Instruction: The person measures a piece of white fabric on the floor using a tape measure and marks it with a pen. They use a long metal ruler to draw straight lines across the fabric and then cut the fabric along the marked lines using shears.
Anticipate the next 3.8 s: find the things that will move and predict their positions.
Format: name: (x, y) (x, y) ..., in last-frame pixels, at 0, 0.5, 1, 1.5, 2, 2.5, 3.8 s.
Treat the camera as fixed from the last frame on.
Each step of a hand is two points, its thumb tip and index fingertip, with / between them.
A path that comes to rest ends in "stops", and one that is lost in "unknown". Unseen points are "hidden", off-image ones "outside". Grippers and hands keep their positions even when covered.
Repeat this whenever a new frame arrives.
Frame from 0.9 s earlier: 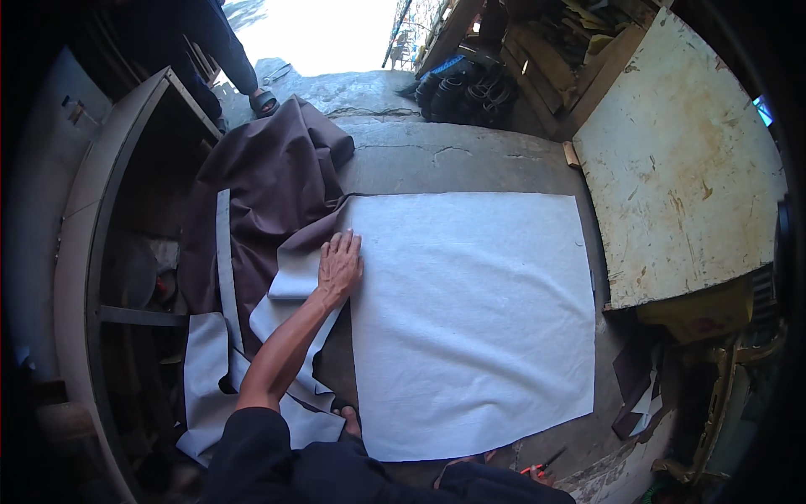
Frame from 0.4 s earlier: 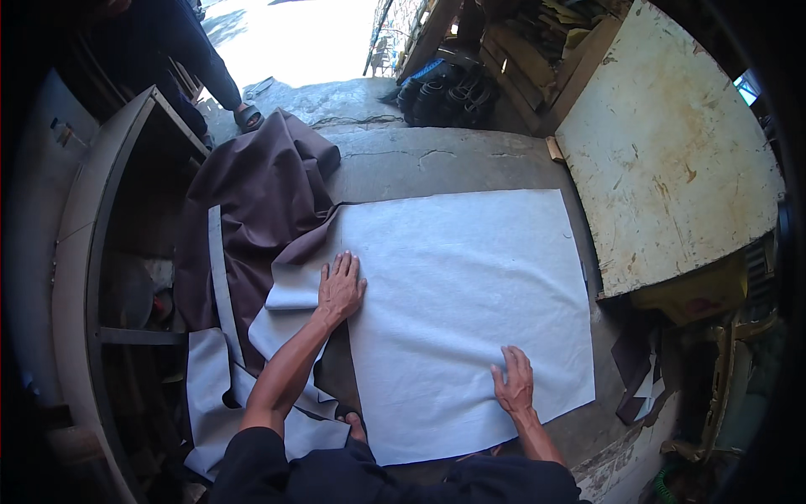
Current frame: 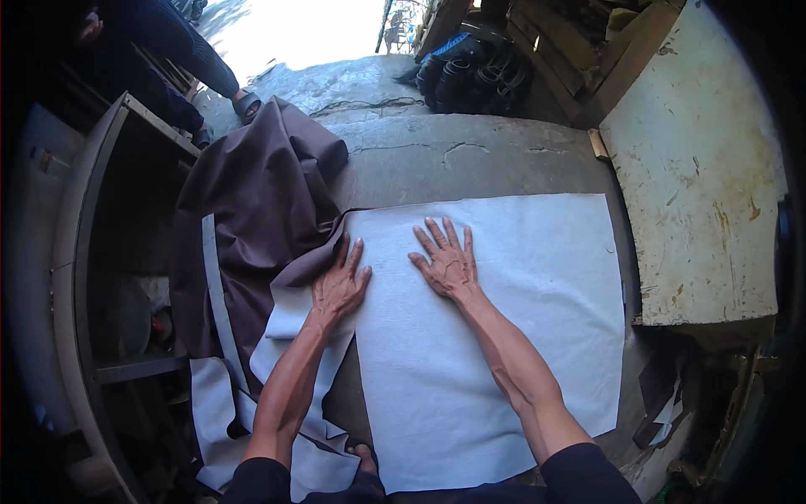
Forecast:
large maroon fabric sheet with white backing: (380, 309) (380, 309) (380, 309) (370, 302) (369, 300) (366, 300) (390, 308)
left hand: (367, 269)/(358, 241) (365, 246)/(355, 217) (367, 242)/(354, 217) (298, 222)/(304, 202) (290, 205)/(291, 185) (283, 187)/(281, 186) (373, 288)/(365, 258)
right hand: (412, 256)/(418, 227) (547, 208)/(565, 194) (567, 253)/(581, 236) (526, 283)/(529, 265) unknown

